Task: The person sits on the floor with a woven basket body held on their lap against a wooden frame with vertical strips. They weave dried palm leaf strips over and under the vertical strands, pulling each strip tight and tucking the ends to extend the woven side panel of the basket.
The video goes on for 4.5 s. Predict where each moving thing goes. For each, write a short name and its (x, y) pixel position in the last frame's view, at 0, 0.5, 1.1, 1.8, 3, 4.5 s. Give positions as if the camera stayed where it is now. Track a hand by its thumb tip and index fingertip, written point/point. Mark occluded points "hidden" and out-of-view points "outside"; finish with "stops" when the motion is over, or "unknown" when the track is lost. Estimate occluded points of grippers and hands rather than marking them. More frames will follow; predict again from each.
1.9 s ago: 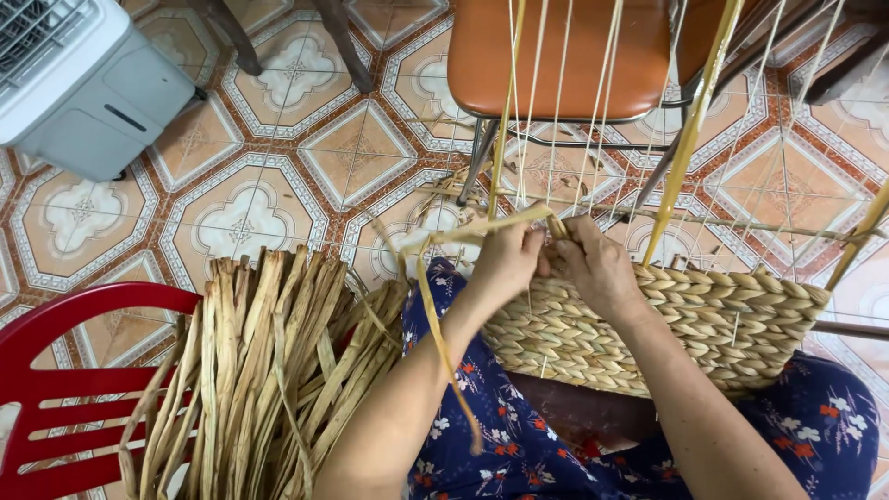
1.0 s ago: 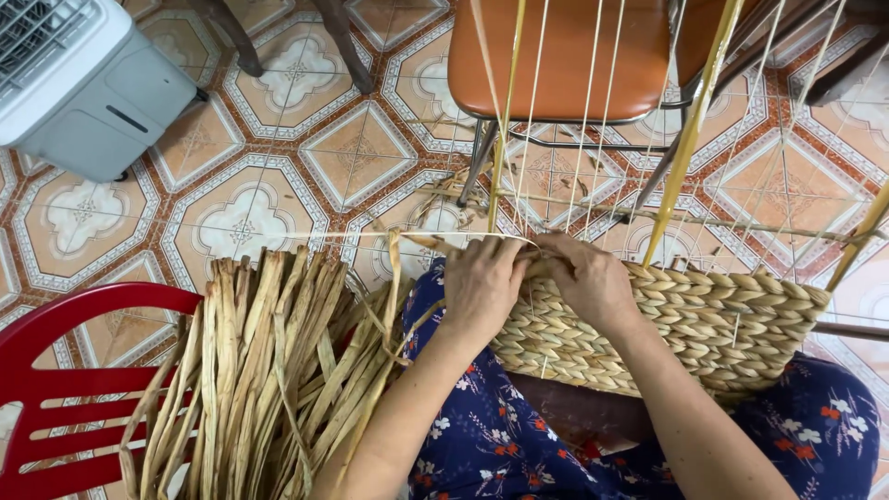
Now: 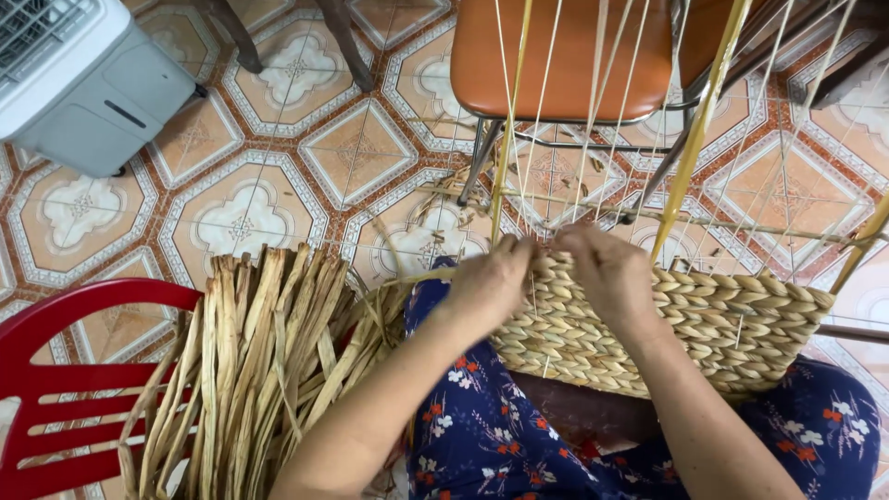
dried palm leaf strip: (417, 278) (464, 272) (448, 316) (418, 270) (428, 193) (460, 248)
dried palm leaf strip: hidden hidden hidden (426, 311) (391, 284) (485, 279)
left hand: (515, 271)/(524, 251) (529, 250)/(528, 250) (532, 246)/(498, 190) (504, 278)/(522, 242) (504, 244)/(494, 207) (496, 227)/(507, 214)
right hand: (568, 239)/(561, 238) (549, 243)/(552, 235) (543, 246)/(537, 238) (549, 238)/(548, 225) (527, 240)/(523, 237) (513, 253)/(508, 223)

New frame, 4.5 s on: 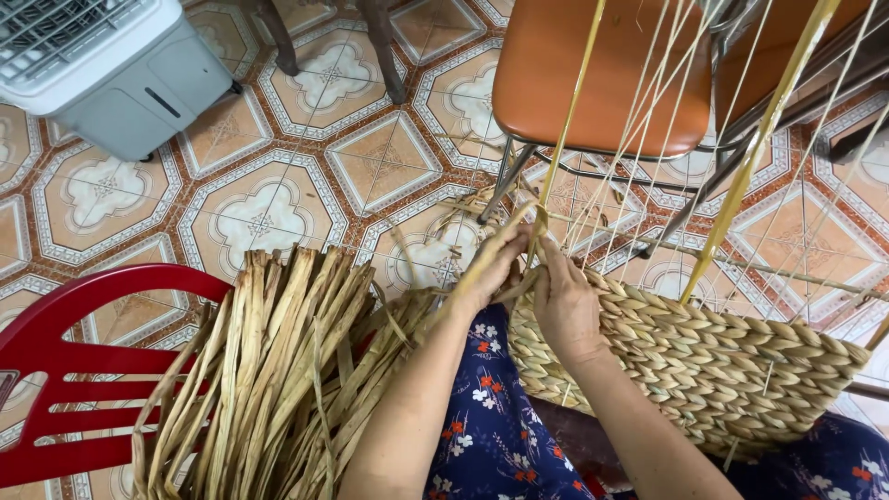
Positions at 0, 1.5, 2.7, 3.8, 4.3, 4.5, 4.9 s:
woven basket panel on yellow frame: (675, 354) (680, 349) (685, 356) (681, 341) (621, 329) stops
dried palm leaf strip: (486, 257) (455, 240) (467, 236) (447, 215) (433, 216) (432, 214) (443, 213)
dried palm leaf strip: (517, 289) (481, 301) (568, 221) (564, 277) (587, 269) (582, 268) (572, 267)
left hand: (525, 239)/(536, 228) (524, 324)/(521, 323) (530, 255)/(537, 256) (524, 249)/(537, 262) (503, 247)/(517, 257) (501, 247)/(515, 258) (505, 242)/(515, 251)
right hand: (547, 266)/(545, 236) (526, 250)/(531, 250) (560, 253)/(573, 239) (609, 300)/(601, 298) (787, 300)/(791, 292) (797, 303)/(798, 299) (805, 318)/(792, 314)

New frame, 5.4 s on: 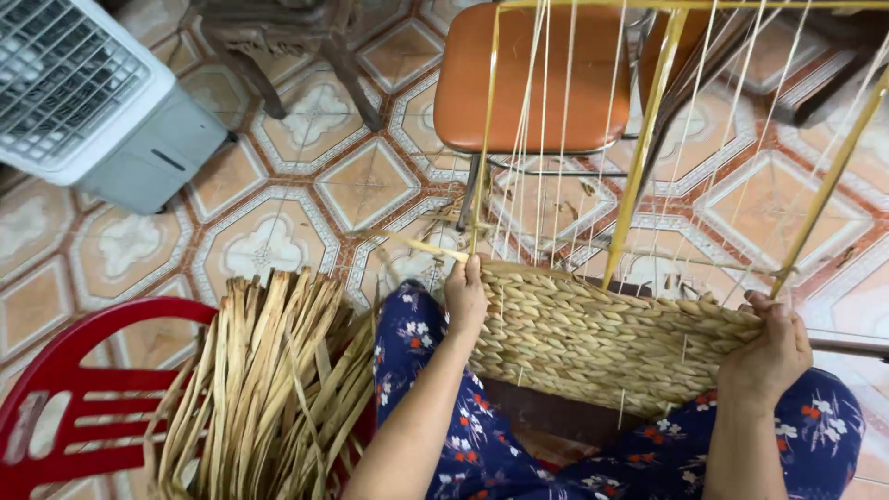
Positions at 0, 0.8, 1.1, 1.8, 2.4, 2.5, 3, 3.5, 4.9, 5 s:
woven basket panel on yellow frame: (611, 331) (616, 341) (622, 336) (610, 343) (602, 346) (601, 346) (607, 347) (607, 352) (609, 340) (607, 340)
dried palm leaf strip: (417, 244) (395, 255) (443, 279) (552, 271) (587, 253) (600, 237) (528, 295) (521, 299) (542, 345) (555, 356)
dried palm leaf strip: (535, 272) (534, 284) (556, 279) (508, 359) (504, 352) (504, 352) (522, 352) (525, 361) hidden hidden
left hand: (474, 256)/(484, 259) (476, 276)/(473, 273) (484, 281)/(485, 267) (480, 279)/(478, 270) (483, 275)/(486, 274) (484, 277)/(487, 275) (498, 279)/(495, 277) (494, 283)/(499, 279) (502, 275)/(503, 279) (505, 279)/(505, 283)
right hand: (779, 310)/(767, 307) (770, 307)/(760, 306) (696, 309)/(708, 294) (521, 294)/(514, 285) (534, 280)/(517, 285) (526, 284)/(509, 286) (535, 310)/(546, 296) (523, 316)/(517, 308) (520, 295)/(514, 265) (552, 278)/(555, 239)

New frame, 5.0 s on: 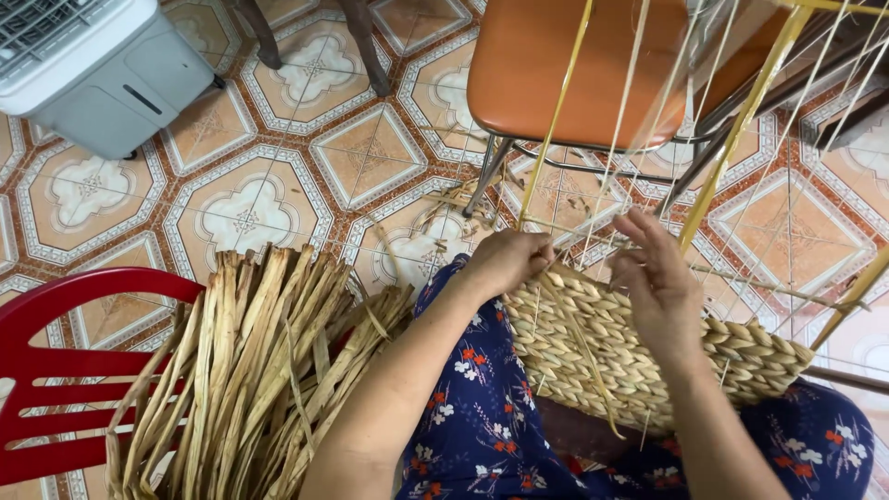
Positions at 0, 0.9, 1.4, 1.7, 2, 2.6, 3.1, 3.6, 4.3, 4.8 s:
woven basket panel on yellow frame: (646, 340) (660, 344) (665, 343) (652, 339) (663, 340) (652, 346) (625, 338) (621, 341) (646, 346) (658, 350)
dried palm leaf strip: (583, 347) (570, 297) (566, 299) (594, 277) (660, 251) (637, 337) stops
dried palm leaf strip: hidden (564, 361) (597, 390) (642, 362) (686, 334) hidden hidden hidden hidden hidden
long dried palm leaf strip: hidden hidden hidden hidden hidden hidden hidden (303, 314) (611, 347) (675, 357)
left hand: (545, 260)/(544, 264) (555, 252)/(553, 261) (555, 261)/(546, 243) (557, 267)/(554, 262) (555, 260)/(554, 255) (568, 266)/(575, 262) (469, 266)/(470, 250) (331, 300)/(320, 297) (582, 291)/(576, 285) (563, 264)/(559, 251)
right hand: (610, 267)/(619, 226) (577, 325)/(591, 321) (578, 326)/(600, 319) (627, 281)/(626, 274) (587, 275)/(589, 262) (607, 291)/(618, 283) (645, 315)/(661, 313) (685, 325)/(690, 322) (747, 330)/(743, 311) (790, 352)/(786, 328)

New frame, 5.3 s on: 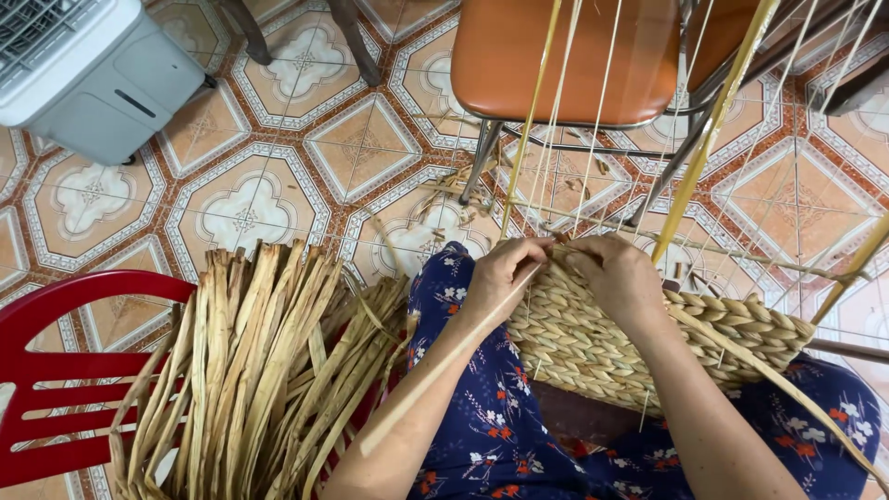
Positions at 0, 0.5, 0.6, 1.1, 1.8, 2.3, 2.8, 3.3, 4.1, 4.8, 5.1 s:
dried palm leaf strip: hidden hidden hidden (604, 228) (621, 253) (618, 277) (610, 275) (615, 291) (623, 319) (652, 262) (665, 236)
long dried palm leaf strip: (743, 354) (744, 366) (753, 364) (787, 371) (641, 376) (649, 378) (635, 280) (719, 327) (632, 290) (806, 396) (791, 351)
left hand: (544, 262)/(541, 261) (550, 251)/(545, 243) (557, 242)/(549, 233) (566, 253)/(558, 255) (572, 253)/(569, 253) (556, 247)/(558, 242) (585, 276)/(584, 269) (574, 257)/(577, 249) (587, 255)/(591, 253) (599, 274)/(603, 273) (603, 262)/(588, 265)
right hand: (573, 257)/(576, 245) (569, 260)/(573, 248) (573, 276)/(584, 265) (614, 256)/(613, 250) (619, 272)/(612, 252) (635, 294)/(652, 286) (626, 283)/(632, 270) (608, 253)/(608, 237) (654, 299)/(670, 299) (651, 290)/(640, 282) (631, 279)/(630, 269)

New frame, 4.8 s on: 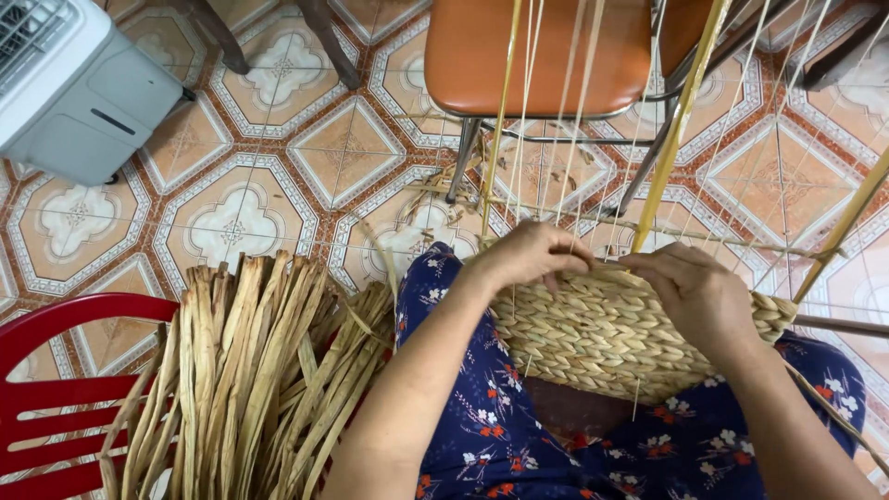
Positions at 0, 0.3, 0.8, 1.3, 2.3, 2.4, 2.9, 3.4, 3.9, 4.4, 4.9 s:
dried palm leaf strip: (631, 244) (640, 220) (630, 251) hidden hidden (636, 312) (636, 312) (636, 312) hidden hidden hidden
long dried palm leaf strip: (792, 372) (774, 327) (617, 305) (645, 340) (699, 239) (649, 251) (757, 266) (771, 291) (776, 333) (796, 362) (794, 367)
left hand: (582, 264)/(588, 262) (587, 251)/(572, 255) (582, 246)/(582, 250) (589, 253)/(589, 251) (586, 257)/(589, 249) (581, 256)/(590, 249) (601, 256)/(601, 262) (587, 248)/(587, 242) (618, 260)/(621, 254) (632, 280)/(617, 281) (614, 249)/(608, 256)
right hand: (633, 276)/(622, 269) (613, 266)/(611, 257) (624, 265)/(609, 261) (623, 274)/(637, 274) (619, 259)/(620, 247) (632, 244)/(627, 235) (679, 281)/(693, 236) (684, 297)/(696, 282) (646, 295)/(648, 280) (638, 267)/(643, 260) (641, 253)/(641, 242)

